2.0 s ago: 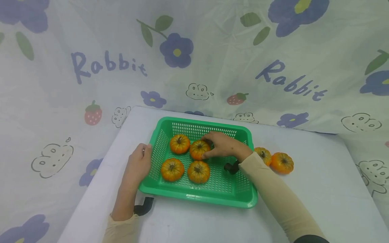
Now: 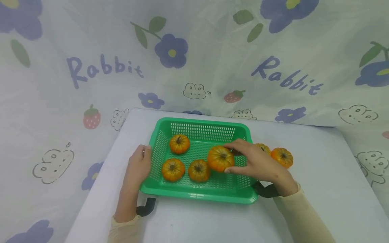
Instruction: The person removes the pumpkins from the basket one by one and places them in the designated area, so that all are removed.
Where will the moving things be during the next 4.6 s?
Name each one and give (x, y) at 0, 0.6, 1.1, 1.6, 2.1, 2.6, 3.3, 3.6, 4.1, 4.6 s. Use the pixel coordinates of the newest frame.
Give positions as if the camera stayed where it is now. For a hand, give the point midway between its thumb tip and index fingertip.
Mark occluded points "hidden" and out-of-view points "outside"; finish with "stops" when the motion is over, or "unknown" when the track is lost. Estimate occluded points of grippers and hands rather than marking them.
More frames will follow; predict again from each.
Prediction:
small orange pumpkin: (221, 159) (236, 164) (250, 165) (265, 165) (270, 166) (268, 174) stops
right hand: (220, 161) (238, 165) (252, 167) (268, 168) (272, 170) (269, 175) (266, 175) stops

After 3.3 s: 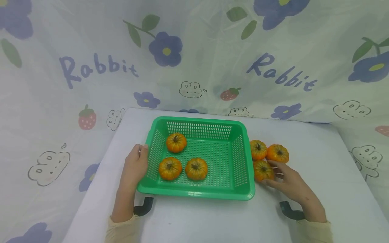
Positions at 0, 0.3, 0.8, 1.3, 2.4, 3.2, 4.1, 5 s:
right hand: (262, 172) (261, 172) (261, 172) (262, 170) (206, 159) (191, 172) stops

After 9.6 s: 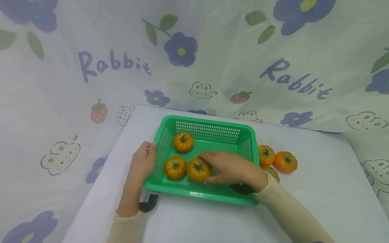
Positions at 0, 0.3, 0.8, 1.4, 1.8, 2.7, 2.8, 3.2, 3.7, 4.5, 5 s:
small orange pumpkin: (199, 170) (206, 171) (229, 171) (256, 169) (267, 171) (294, 180) (293, 181) (292, 180) (287, 179) stops
right hand: (197, 171) (205, 171) (229, 172) (256, 171) (268, 173) (295, 183) (295, 184) (294, 184) (289, 181) (290, 181) (292, 178)

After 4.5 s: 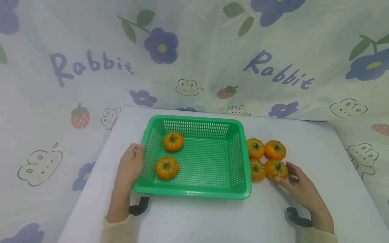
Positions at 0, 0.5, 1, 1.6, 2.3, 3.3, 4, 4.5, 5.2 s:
right hand: (280, 172) (281, 169) (282, 162) (252, 150) (183, 156) (161, 161) (164, 164) stops

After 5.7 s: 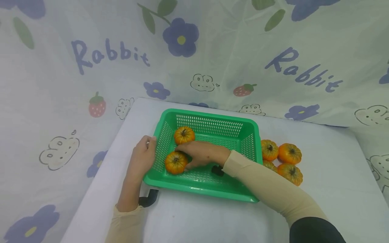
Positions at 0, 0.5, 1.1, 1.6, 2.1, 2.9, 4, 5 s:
small orange pumpkin: (176, 163) (176, 163) (177, 163) (176, 162) (177, 162) (177, 156) (217, 152) (298, 155)

